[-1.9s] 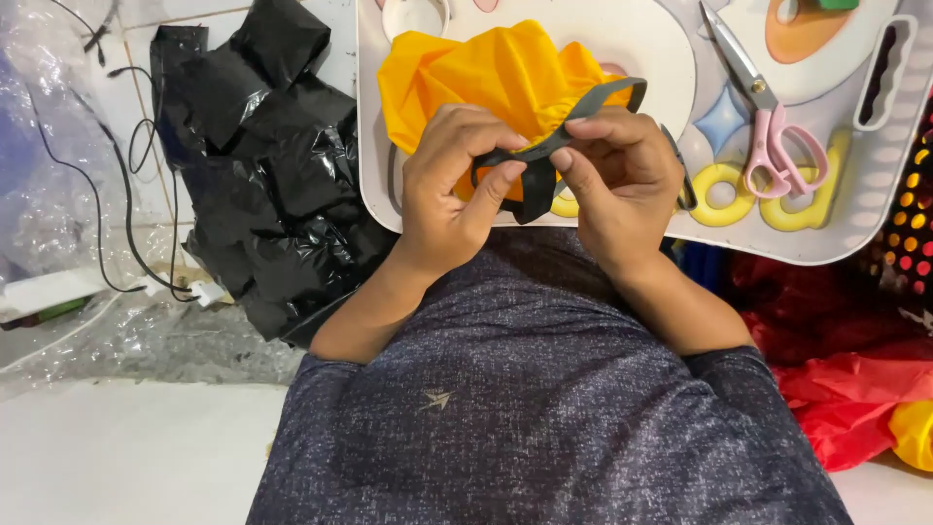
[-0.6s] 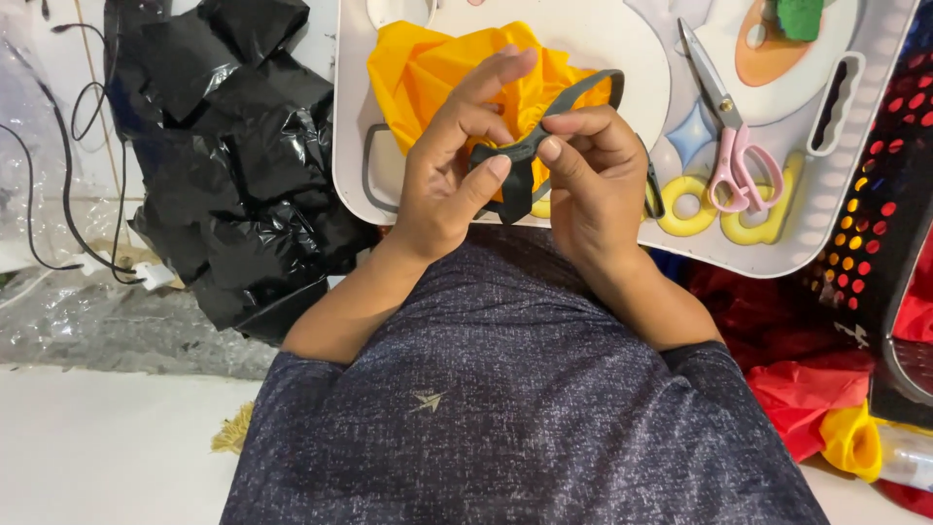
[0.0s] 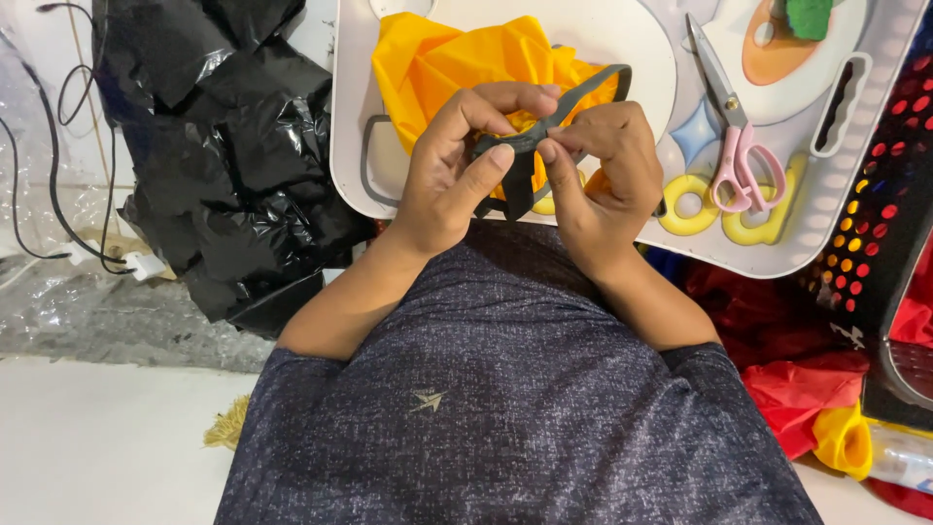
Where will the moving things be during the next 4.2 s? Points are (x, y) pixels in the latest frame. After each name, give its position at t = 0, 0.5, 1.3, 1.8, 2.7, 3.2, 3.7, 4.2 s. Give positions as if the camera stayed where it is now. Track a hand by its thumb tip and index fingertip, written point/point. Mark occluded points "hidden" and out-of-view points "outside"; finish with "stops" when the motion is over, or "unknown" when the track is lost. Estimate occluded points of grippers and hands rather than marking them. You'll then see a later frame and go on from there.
yellow fabric cover with gray elastic trim: (484, 88) (488, 95) (496, 95) (478, 97) stops
pink-handled scissors: (736, 124) (736, 124) (739, 116) (659, 182) (626, 173) (631, 172) (757, 119) (753, 127)
left hand: (508, 149)/(508, 147) (486, 127)/(490, 119) (511, 129)/(515, 115) (497, 134)/(513, 114) (494, 147)/(521, 122) (501, 149)/(524, 121) (509, 159)/(518, 123) (528, 158)/(525, 121)
right hand: (546, 138)/(556, 142) (734, 123)/(746, 121) (746, 177)/(756, 160) (626, 250)/(651, 216) (631, 200)/(672, 200) (625, 190)/(671, 212) (728, 174)/(763, 189) (761, 190)/(775, 191)

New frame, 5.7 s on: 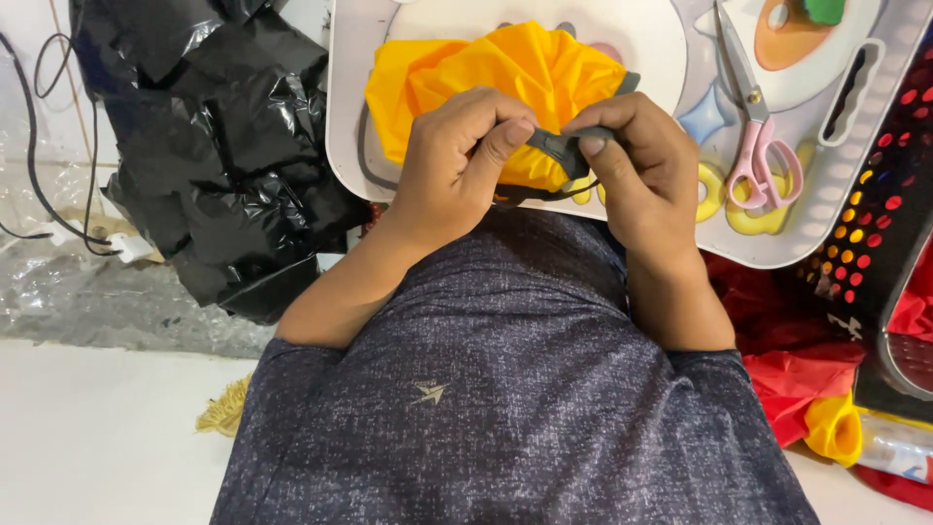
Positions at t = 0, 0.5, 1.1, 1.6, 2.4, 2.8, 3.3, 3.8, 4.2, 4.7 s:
yellow fabric cover with gray elastic trim: (507, 99) (513, 104) (507, 87) (498, 117) (496, 124) (493, 126) (489, 123) (485, 115) (493, 115) (485, 122)
left hand: (527, 126)/(537, 134) (546, 152)/(531, 146) (430, 81)/(436, 96) (430, 88)/(423, 77) (486, 151)/(470, 178) (480, 155)/(464, 181) (479, 151)/(480, 178) (528, 153)/(513, 142) (487, 126)/(488, 122) (454, 88)/(434, 87)
right hand: (589, 132)/(576, 131) (596, 137)/(582, 151) (595, 128)/(602, 127) (606, 127)/(607, 112) (602, 154)/(614, 134) (598, 155)/(609, 136) (587, 155)/(599, 136) (586, 156)/(568, 138) (575, 107)/(588, 136) (574, 43)/(592, 46)

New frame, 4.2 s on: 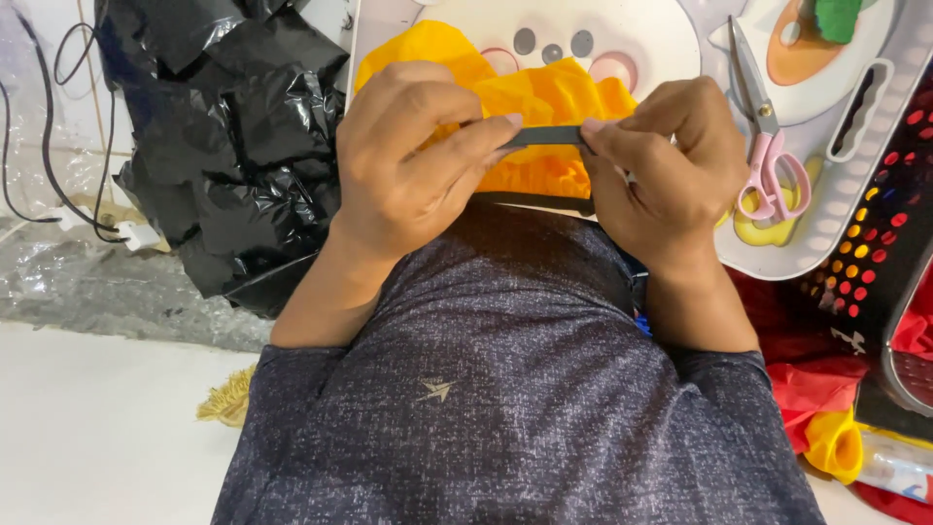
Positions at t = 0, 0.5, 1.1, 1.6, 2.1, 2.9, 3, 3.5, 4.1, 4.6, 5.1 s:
yellow fabric cover with gray elastic trim: (513, 117) (505, 123) (505, 133) (518, 124) (541, 111) (541, 119) (543, 118) (547, 122) (536, 116) (535, 105) (532, 115)
left hand: (508, 125)/(509, 121) (478, 88)/(459, 86) (387, 88)/(394, 127) (469, 111)/(484, 104) (496, 121)/(476, 120) (426, 104)/(435, 134) (425, 105)/(434, 136) (430, 110)/(430, 143) (508, 146)/(504, 133) (467, 128)/(477, 122) (444, 107)/(456, 122)
right hand: (592, 113)/(603, 141) (594, 51)/(612, 54) (675, 56)/(669, 55) (623, 82)/(613, 62) (626, 120)/(622, 122) (675, 95)/(654, 94) (680, 98)/(659, 94) (686, 97)/(663, 99) (568, 144)/(593, 89) (570, 117)/(564, 126) (620, 93)/(606, 95)

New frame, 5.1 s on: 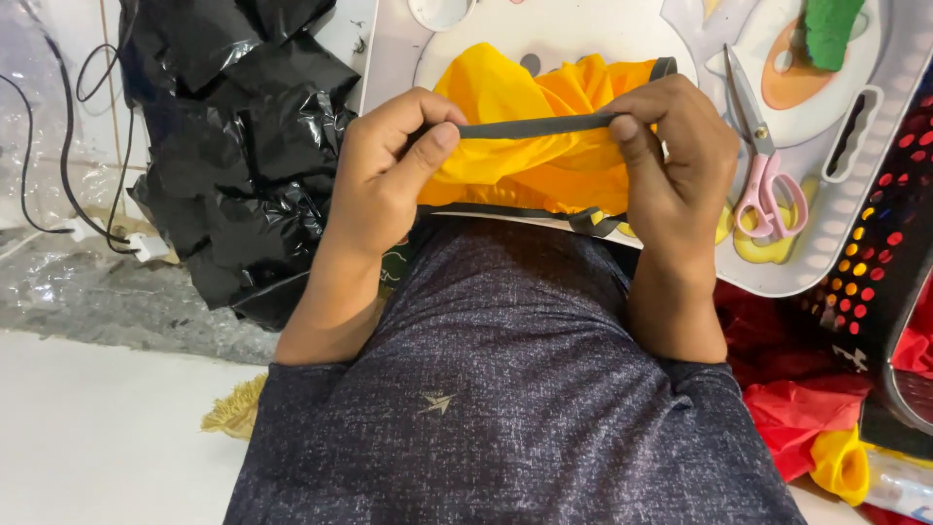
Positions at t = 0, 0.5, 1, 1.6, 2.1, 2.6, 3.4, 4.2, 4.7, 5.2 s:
yellow fabric cover with gray elastic trim: (536, 134) (533, 134) (528, 134) (533, 128) (527, 120) (499, 98) (526, 108) (531, 109) (531, 106) (532, 118)
left hand: (453, 126)/(463, 140) (436, 153)/(430, 155) (490, 170)/(464, 168) (482, 144)/(470, 141) (442, 124)/(460, 135) (418, 143)/(410, 136) (469, 127)/(485, 135) (504, 150)/(506, 146) (512, 164)/(528, 157) (491, 142)/(482, 147)
right hand: (620, 115)/(606, 116) (648, 116)/(627, 113) (589, 128)/(579, 125) (573, 132)/(587, 132) (557, 164)/(580, 144) (516, 201)/(560, 156) (568, 159)/(590, 138) (554, 164)/(564, 156) (529, 181)/(563, 134) (585, 131)/(600, 142)

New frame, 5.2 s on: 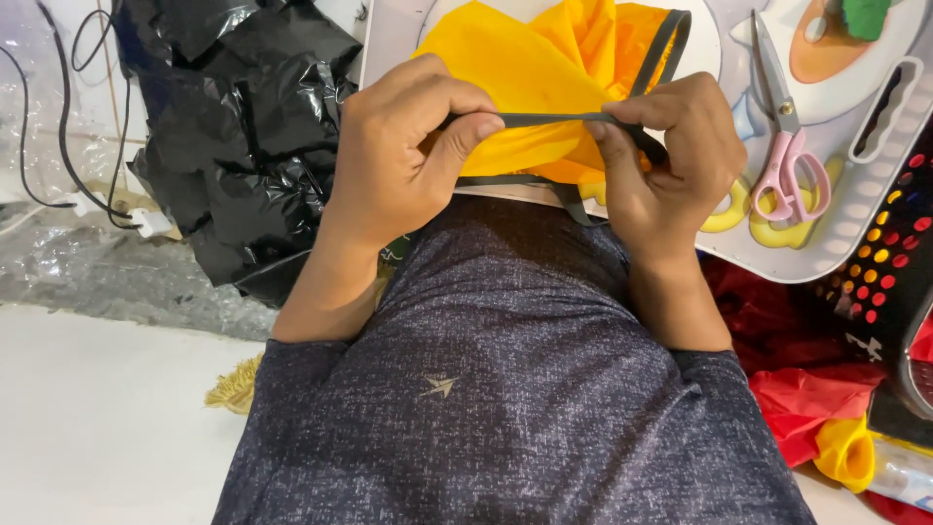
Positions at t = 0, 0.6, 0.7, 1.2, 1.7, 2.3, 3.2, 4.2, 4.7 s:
yellow fabric cover with gray elastic trim: (542, 90) (542, 89) (538, 91) (543, 88) (540, 88) (524, 99) (539, 93) (518, 78) (509, 93)
left hand: (497, 116)/(487, 122) (473, 121)/(470, 133) (461, 123)/(461, 136) (490, 110)/(488, 87) (489, 111)/(491, 107) (421, 93)/(449, 100) (482, 76)/(484, 67) (537, 123)/(539, 107) (488, 114)/(484, 134)
right hand: (599, 106)/(615, 118) (621, 124)/(601, 138) (629, 129)/(610, 142) (614, 110)/(637, 112) (602, 124)/(614, 120) (616, 118)/(602, 115) (603, 75)/(621, 75) (554, 112)/(576, 108) (625, 122)/(628, 129)

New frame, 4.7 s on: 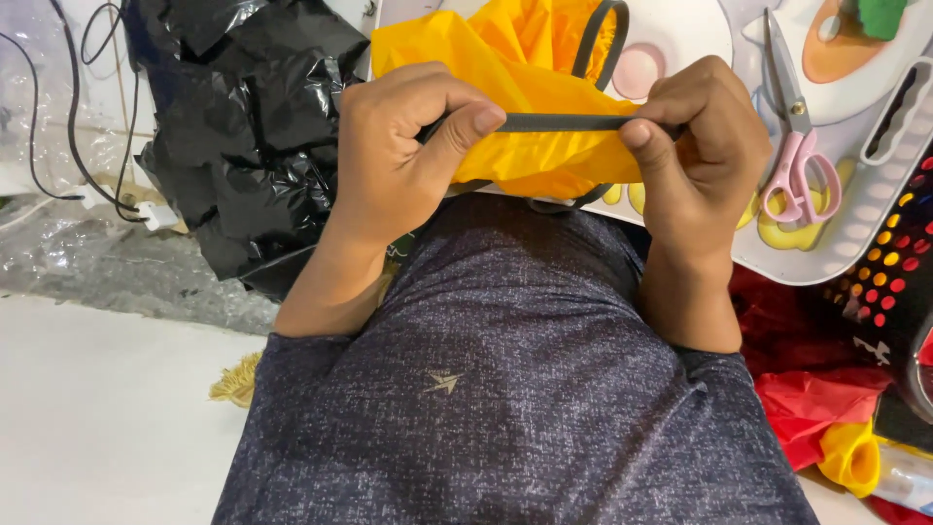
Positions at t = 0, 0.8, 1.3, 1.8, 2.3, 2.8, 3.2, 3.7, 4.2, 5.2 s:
yellow fabric cover with gray elastic trim: (518, 90) (515, 92) (522, 100) (520, 105) (538, 108) (522, 105) (525, 104) (521, 104) (514, 107) (498, 113)
pink-handled scissors: (797, 125) (797, 125) (797, 125) (797, 125) (797, 125) (797, 127) (805, 124) (805, 162) (682, 200) (679, 182)
left hand: (497, 111)/(492, 131) (482, 101)/(480, 131) (551, 172)/(544, 160) (535, 156)/(554, 164) (548, 164)/(553, 155) (554, 150)/(575, 145) (572, 174)/(583, 149) (565, 151)/(565, 145) (555, 155)/(561, 149) (552, 167)/(554, 156)
right hand: (635, 120)/(637, 128) (653, 118)/(653, 130) (627, 142)/(615, 157) (597, 136)/(588, 139) (656, 140)/(668, 115) (793, 190)/(813, 183) (794, 195)/(813, 174) (709, 225)/(737, 203) (657, 219)/(684, 219) (668, 195)/(719, 213)

